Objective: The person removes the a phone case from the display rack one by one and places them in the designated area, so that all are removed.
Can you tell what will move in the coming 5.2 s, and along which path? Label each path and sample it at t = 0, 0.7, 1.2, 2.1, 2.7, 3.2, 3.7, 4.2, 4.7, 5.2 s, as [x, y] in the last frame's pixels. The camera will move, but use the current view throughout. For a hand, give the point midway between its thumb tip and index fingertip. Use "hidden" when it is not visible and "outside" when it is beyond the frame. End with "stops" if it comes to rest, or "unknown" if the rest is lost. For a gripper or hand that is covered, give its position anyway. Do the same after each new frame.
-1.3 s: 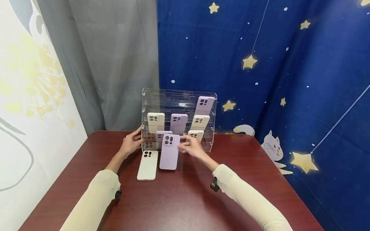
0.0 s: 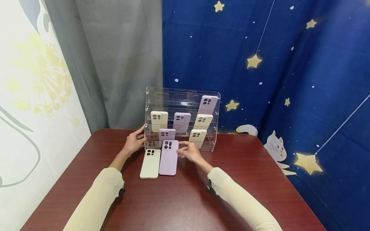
right hand: [174, 147] [173, 154] [172, 155] [175, 152] [179, 143] [182, 137] [185, 130] [190, 124] [195, 118] [200, 114]

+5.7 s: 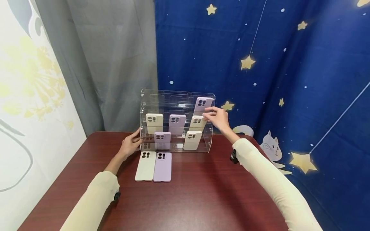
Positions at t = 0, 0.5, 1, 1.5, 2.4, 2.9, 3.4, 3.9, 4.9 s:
lilac phone case: [202, 107] [202, 107] [202, 107] [202, 107] [202, 107] [201, 107] [201, 105] [200, 100] [199, 98]
right hand: [201, 112] [204, 110] [206, 110] [209, 108] [207, 105] [206, 105] [206, 103] [205, 98] [205, 95]

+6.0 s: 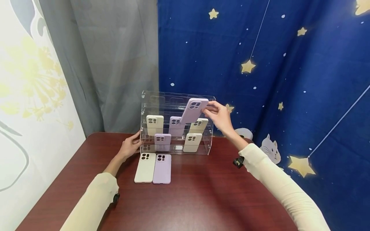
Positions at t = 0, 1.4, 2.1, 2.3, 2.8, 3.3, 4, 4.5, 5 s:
lilac phone case: [194, 111] [185, 135] [184, 149] [184, 153] [182, 158] [181, 161] [179, 167] stops
right hand: [200, 107] [192, 130] [189, 142] [189, 146] [186, 152] [185, 154] [182, 159] stops

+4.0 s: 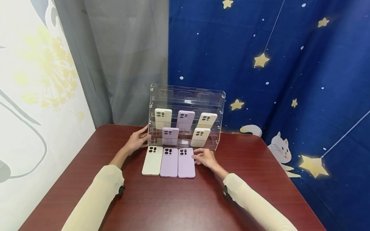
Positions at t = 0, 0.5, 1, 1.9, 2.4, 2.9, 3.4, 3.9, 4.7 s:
right hand: [189, 155] [189, 154] [189, 154] [186, 148] [183, 141] [179, 133] [175, 126] [172, 122] [166, 118]

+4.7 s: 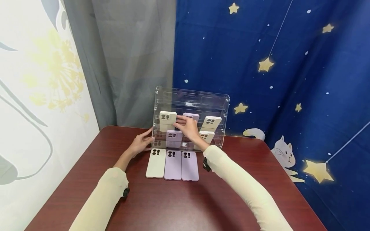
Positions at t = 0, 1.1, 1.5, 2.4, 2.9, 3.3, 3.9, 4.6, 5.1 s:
cream phone case: [168, 121] [167, 120] [168, 118] [174, 112] [179, 115] [185, 117] [192, 122] [201, 132] [206, 141]
right hand: [171, 120] [171, 116] [172, 114] [180, 108] [185, 110] [192, 111] [198, 114] [208, 123] [212, 131]

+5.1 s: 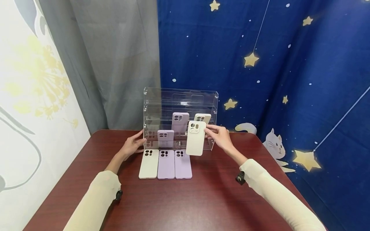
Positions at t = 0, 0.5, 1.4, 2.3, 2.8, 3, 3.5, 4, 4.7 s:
cream phone case: [196, 138] [199, 146] [201, 156] [199, 162] stops
right hand: [201, 128] [204, 135] [206, 145] [200, 152] [200, 154] [201, 154] [202, 151] [201, 143] [199, 136]

